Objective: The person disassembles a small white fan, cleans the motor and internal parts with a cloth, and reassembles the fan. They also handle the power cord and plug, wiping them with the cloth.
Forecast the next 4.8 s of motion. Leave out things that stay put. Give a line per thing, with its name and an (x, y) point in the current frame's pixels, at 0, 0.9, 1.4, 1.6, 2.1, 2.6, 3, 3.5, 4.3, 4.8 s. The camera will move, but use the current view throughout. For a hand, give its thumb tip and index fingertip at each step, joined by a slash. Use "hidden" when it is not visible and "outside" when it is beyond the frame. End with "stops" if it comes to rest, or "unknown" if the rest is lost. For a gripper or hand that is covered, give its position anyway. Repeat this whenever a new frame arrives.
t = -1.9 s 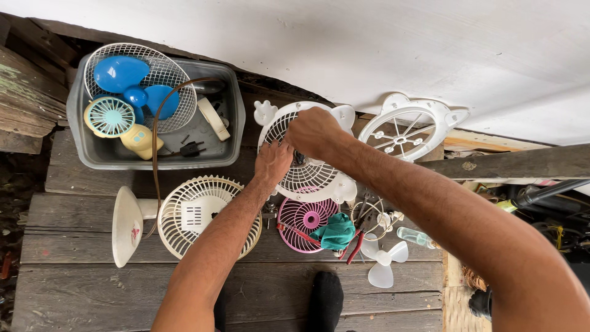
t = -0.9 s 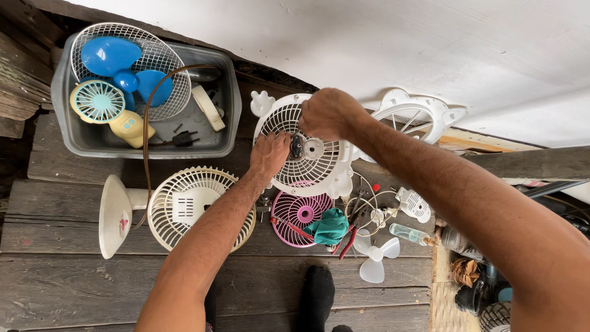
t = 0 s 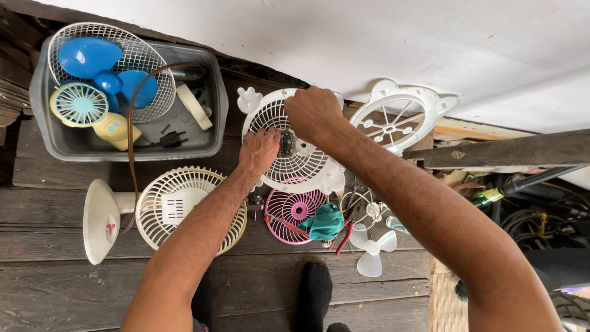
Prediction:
long red-handled screwdriver: (290, 132) (358, 130) (342, 150) (342, 151) (340, 167) (347, 174) stops
left hand: (269, 147)/(275, 129) (260, 157)/(271, 125) (260, 155)/(261, 130) (258, 151)/(259, 132) (265, 147)/(269, 140) (270, 143)/(274, 137) (281, 140)/(283, 135) (266, 136)/(266, 136) (244, 123)/(245, 123) (246, 141)/(236, 141)
right hand: (304, 117)/(306, 119) (361, 162)/(360, 158) (342, 169)/(343, 166) (341, 170)/(342, 167) (339, 173)/(341, 168) (360, 154)/(361, 154) (301, 161)/(300, 148) (291, 154)/(290, 131) (282, 166)/(276, 127) (281, 162)/(271, 128)

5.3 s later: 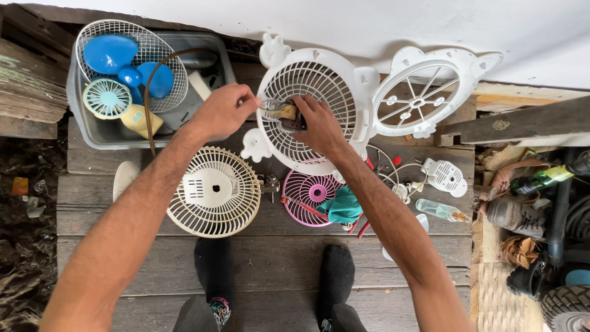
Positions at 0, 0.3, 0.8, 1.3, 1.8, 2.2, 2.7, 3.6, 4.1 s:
white fan rear grille housing with motor: (312, 112) (317, 111) (358, 134) (442, 195) (516, 291) outside hidden hidden hidden
left hand: (258, 103)/(249, 110) (260, 89)/(248, 94) (290, 113)/(268, 83) (353, 214)/(307, 114) outside/(362, 200) outside/(454, 307) unknown
right hand: (294, 140)/(294, 97) (288, 140)/(295, 91) (315, 167)/(335, 99) (374, 226)/(415, 142) (417, 305)/(488, 223) unknown

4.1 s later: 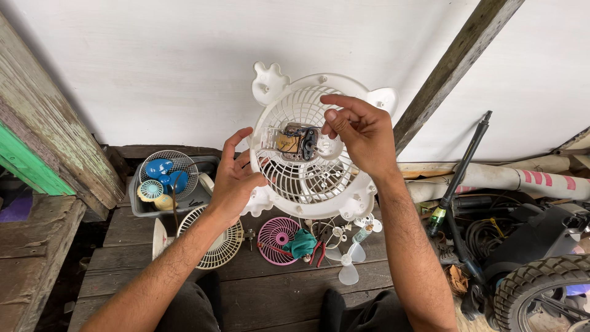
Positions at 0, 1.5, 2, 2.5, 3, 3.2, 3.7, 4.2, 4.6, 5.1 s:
white fan rear grille housing with motor: (318, 146) (323, 168) (312, 195) (315, 200) (319, 199) (316, 199) (322, 201) (331, 205) (327, 207) (307, 215)
left hand: (265, 181)/(249, 130) (271, 182)/(268, 134) (269, 170)/(278, 131) (318, 151)/(316, 135) (327, 147)/(323, 146) (328, 146)/(326, 144) (339, 147)/(336, 145) (344, 146)/(344, 143) (337, 148)/(340, 149) (329, 162)/(332, 160)
right hand: (328, 114)/(322, 101) (329, 120)/(321, 117) (328, 126)/(322, 122) (327, 125)/(323, 121) (329, 128)/(326, 123) (331, 129)/(328, 123) (358, 139)/(357, 130) (367, 137)/(362, 130) (364, 140)/(361, 135) (354, 148)/(349, 149)

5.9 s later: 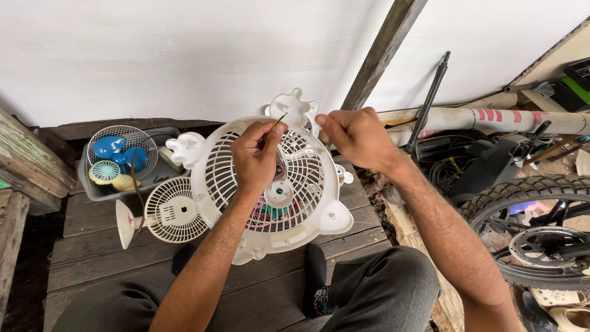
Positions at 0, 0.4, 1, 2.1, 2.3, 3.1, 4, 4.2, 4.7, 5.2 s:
white fan rear grille housing with motor: (266, 184) (263, 184) (270, 187) (344, 224) (358, 232) (367, 232) stops
left hand: (281, 127)/(284, 126) (278, 125)/(282, 123) (289, 131)/(291, 131) (356, 189)/(356, 189) (365, 200)/(364, 200) (364, 209)/(362, 209) (345, 201)/(345, 198) (316, 199)/(313, 194) (300, 212)/(299, 206) (296, 203)/(294, 200)
right hand: (321, 121)/(330, 138) (337, 123)/(315, 114) (317, 128)/(324, 126) (369, 201)/(366, 192) (377, 210)/(373, 202) (378, 211)/(375, 208) (388, 201)/(388, 190) (368, 190)/(373, 189) (323, 199)/(325, 198) (307, 206)/(309, 202)

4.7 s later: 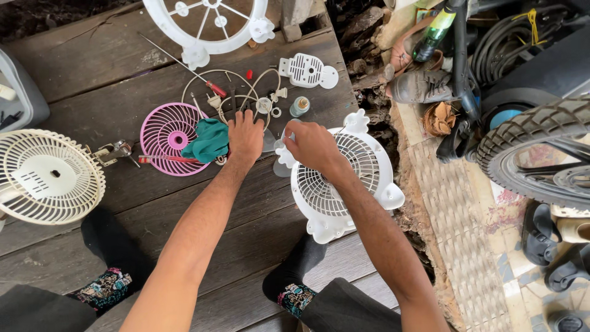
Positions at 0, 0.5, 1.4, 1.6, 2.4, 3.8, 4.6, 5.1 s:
off-white power cord with plug: (230, 89) (234, 90) (241, 92) (240, 92) (240, 91) (239, 103) (237, 100) (231, 100)
left hand: (260, 135)/(259, 127) (251, 129)/(247, 125) (253, 152)/(234, 119) (251, 150)/(236, 116) (248, 116)/(244, 115) (218, 108)/(215, 92) (229, 121)/(223, 98) (214, 96)/(221, 99)
right hand: (286, 139)/(290, 135) (266, 137)/(269, 129) (259, 120)/(259, 115) (262, 120)/(259, 115) (253, 132)/(250, 110) (254, 132)/(249, 115) (252, 128)/(247, 109) (260, 109)/(255, 105)

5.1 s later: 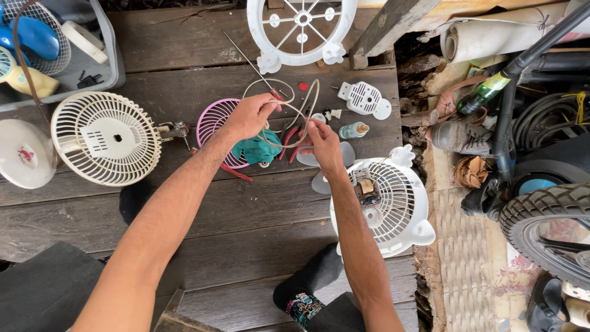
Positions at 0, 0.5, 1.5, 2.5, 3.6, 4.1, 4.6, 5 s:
off-white power cord with plug: (286, 111) (276, 112) (274, 107) (271, 105) (277, 105) (274, 100) (273, 62) (252, 36)
left hand: (274, 105)/(277, 108) (263, 99)/(271, 106) (244, 83)/(254, 92) (239, 91)/(247, 95) (245, 100)/(255, 106) (231, 91)/(241, 95) (206, 72)/(223, 75) (182, 51)/(209, 47)
right hand: (310, 125)/(304, 120) (291, 114)/(291, 109) (312, 89)/(308, 86) (290, 122)/(291, 108) (281, 115)/(287, 97) (291, 109)/(294, 109) (289, 87)/(284, 82) (270, 74)/(265, 71)

